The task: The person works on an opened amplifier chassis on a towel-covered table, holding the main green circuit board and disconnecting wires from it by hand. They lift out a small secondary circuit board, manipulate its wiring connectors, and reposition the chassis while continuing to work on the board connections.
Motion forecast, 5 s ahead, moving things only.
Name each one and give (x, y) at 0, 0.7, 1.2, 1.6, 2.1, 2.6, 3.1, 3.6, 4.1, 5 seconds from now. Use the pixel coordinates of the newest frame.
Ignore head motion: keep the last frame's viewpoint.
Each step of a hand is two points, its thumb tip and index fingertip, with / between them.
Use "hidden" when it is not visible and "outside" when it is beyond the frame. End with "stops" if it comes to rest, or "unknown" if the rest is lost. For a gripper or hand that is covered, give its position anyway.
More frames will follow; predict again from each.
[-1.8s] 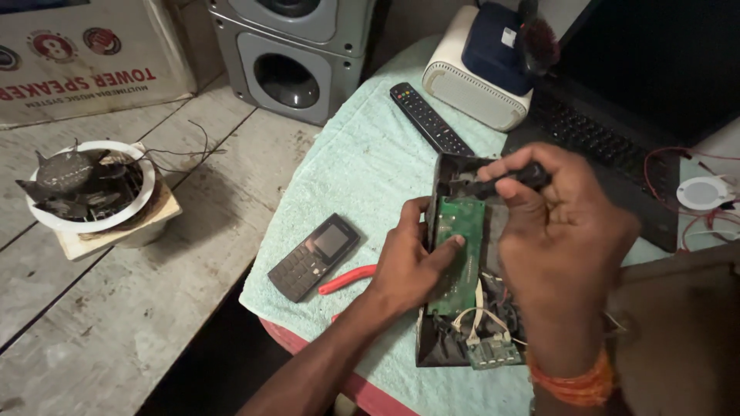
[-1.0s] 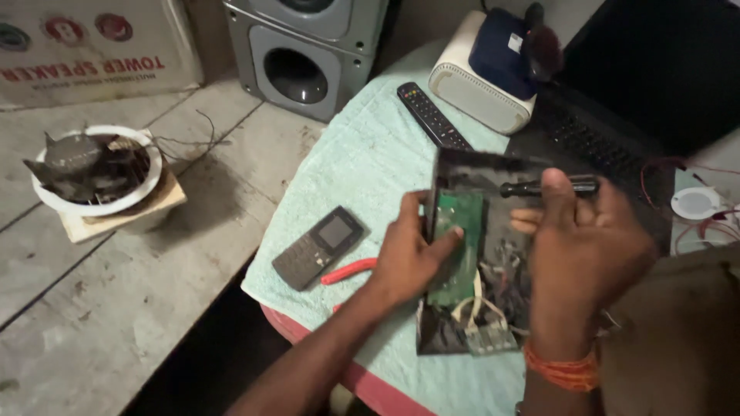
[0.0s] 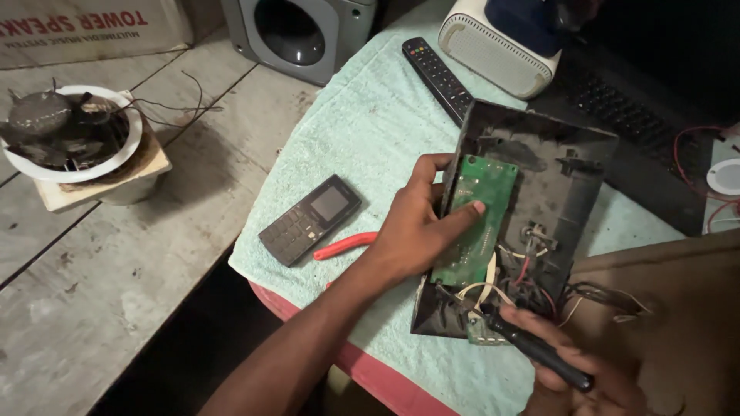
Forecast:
black screwdriver: (523, 341) (524, 341) (498, 344) (510, 325) (508, 330) (515, 328) (518, 313) (506, 316) (504, 309) (491, 314)
right hand: (589, 396)/(564, 350) (573, 376)/(568, 345) (518, 376)/(523, 344) (571, 369)/(553, 322) (520, 358)/(533, 324) (520, 331)/(542, 300) (549, 342)/(573, 287) (530, 334)/(543, 329) (548, 351)/(536, 301) (508, 351)/(516, 292)

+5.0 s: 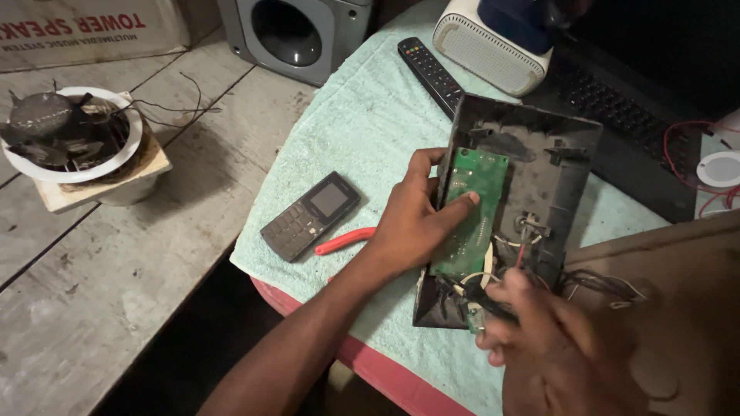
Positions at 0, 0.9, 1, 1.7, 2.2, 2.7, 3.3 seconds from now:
black screwdriver: (488, 303) (507, 306) (514, 296) hidden hidden hidden hidden
right hand: (505, 338)/(511, 280) (505, 320)/(532, 323) (509, 307)/(545, 312) (509, 342)/(524, 319) (478, 356)/(491, 335) (459, 337)/(486, 365) (463, 335)/(499, 367)

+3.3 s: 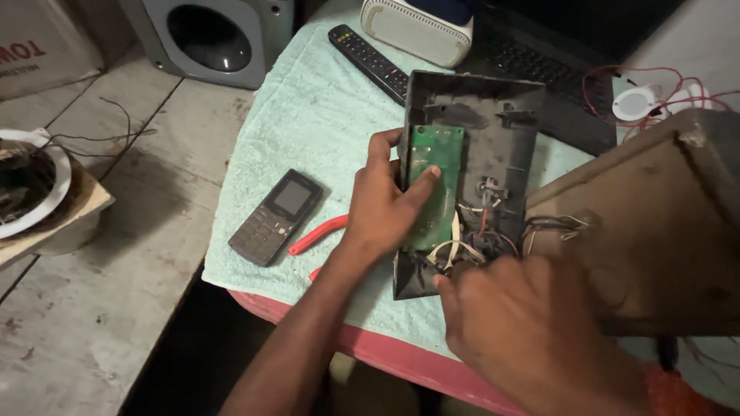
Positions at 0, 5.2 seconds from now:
black plastic amplifier chassis: (472, 183) (485, 191)
large green circuit board: (434, 190) (449, 193)
short cable with white connector: (451, 243) (478, 246)
left hand: (434, 171)/(405, 136) (465, 191)/(426, 140)
right hand: (446, 294)/(482, 315) (622, 341)/(622, 325)

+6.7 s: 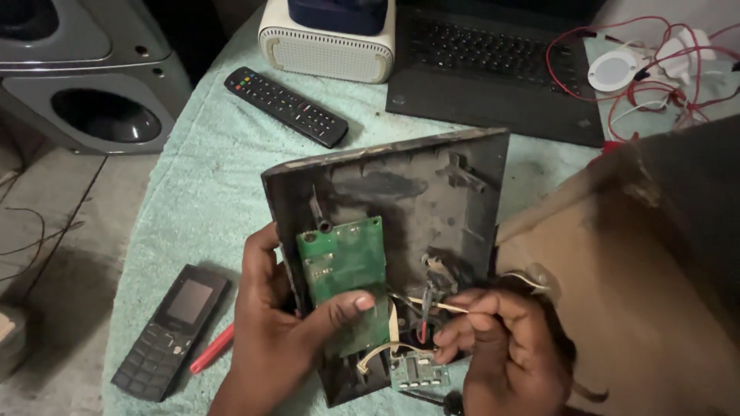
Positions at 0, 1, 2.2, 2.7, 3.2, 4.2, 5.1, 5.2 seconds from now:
black plastic amplifier chassis: (395, 257) (394, 257) (396, 264) (397, 263) (386, 257) (371, 267) (373, 249) (373, 249)
large green circuit board: (346, 285) (342, 285) (348, 285) (350, 281) (340, 270) (333, 265) (322, 222) (322, 222)
small green circuit board: (419, 372) (420, 364) (402, 395) (407, 400) (413, 390) (431, 348) (440, 370) (440, 370)
short cable with white connector: (387, 346) (380, 347) (378, 355) (381, 354) (384, 341) (392, 298) hidden hidden
left hand: (363, 298)/(306, 223) (362, 301)/(308, 233) (359, 301)/(308, 229) (361, 298)/(309, 228) (349, 275)/(297, 216) (307, 251)/(291, 228) (401, 342)/(417, 314) (398, 344)/(415, 314)
right hand: (486, 308)/(475, 306) (458, 311)/(460, 308) (515, 343)/(521, 321) unknown

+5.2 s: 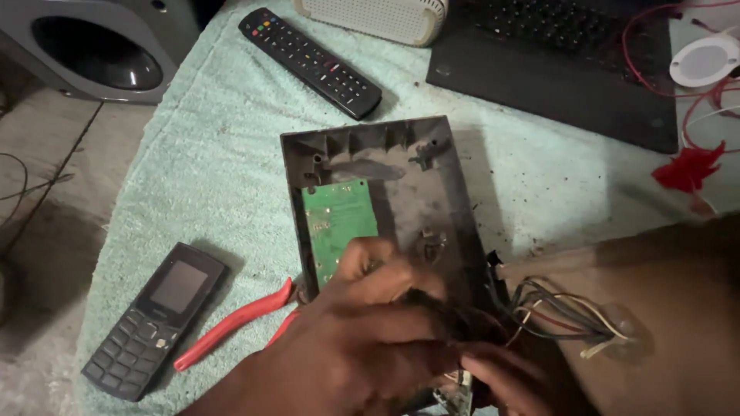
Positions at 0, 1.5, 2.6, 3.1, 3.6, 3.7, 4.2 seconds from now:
small green circuit board: (457, 393) (457, 398) (469, 362) stops
short cable with white connector: hidden hidden (382, 319) (358, 317) stops
left hand: (430, 403)/(457, 369) (435, 394)/(441, 374) (402, 316)/(412, 299) (378, 276)/(401, 274) (362, 267)/(390, 272) stops
right hand: (480, 394)/(472, 356) (471, 403)/(464, 369) (481, 386)/(472, 336) (489, 371)/(484, 326) (495, 382)/(483, 328) (488, 381)/(483, 327) (490, 379)/(476, 330)

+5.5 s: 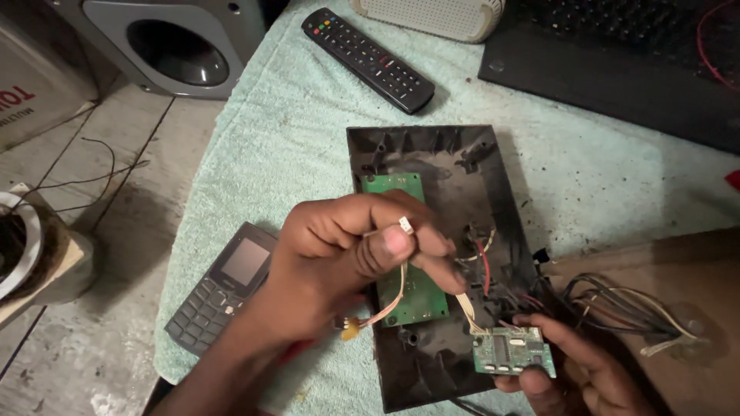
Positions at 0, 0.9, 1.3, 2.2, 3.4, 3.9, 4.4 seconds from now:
small green circuit board: (512, 351) (519, 350) (519, 355) (524, 351) (535, 369) (530, 372) (530, 376)
short cable with white connector: (399, 294) (400, 284) (389, 290) (421, 249) (529, 322) (521, 327) (519, 322)
left hand: (402, 231)/(435, 249) (396, 226)/(421, 239) (411, 246)/(428, 235) (440, 249)/(443, 236) (477, 332)/(539, 319) (487, 340)/(506, 343) (479, 321)/(508, 324)
right hand: (537, 372)/(541, 325) (545, 375)/(542, 324) (543, 376)/(545, 328) (553, 368)/(565, 322) (561, 385)/(553, 337) (569, 386)/(525, 357) (567, 387)/(531, 358)

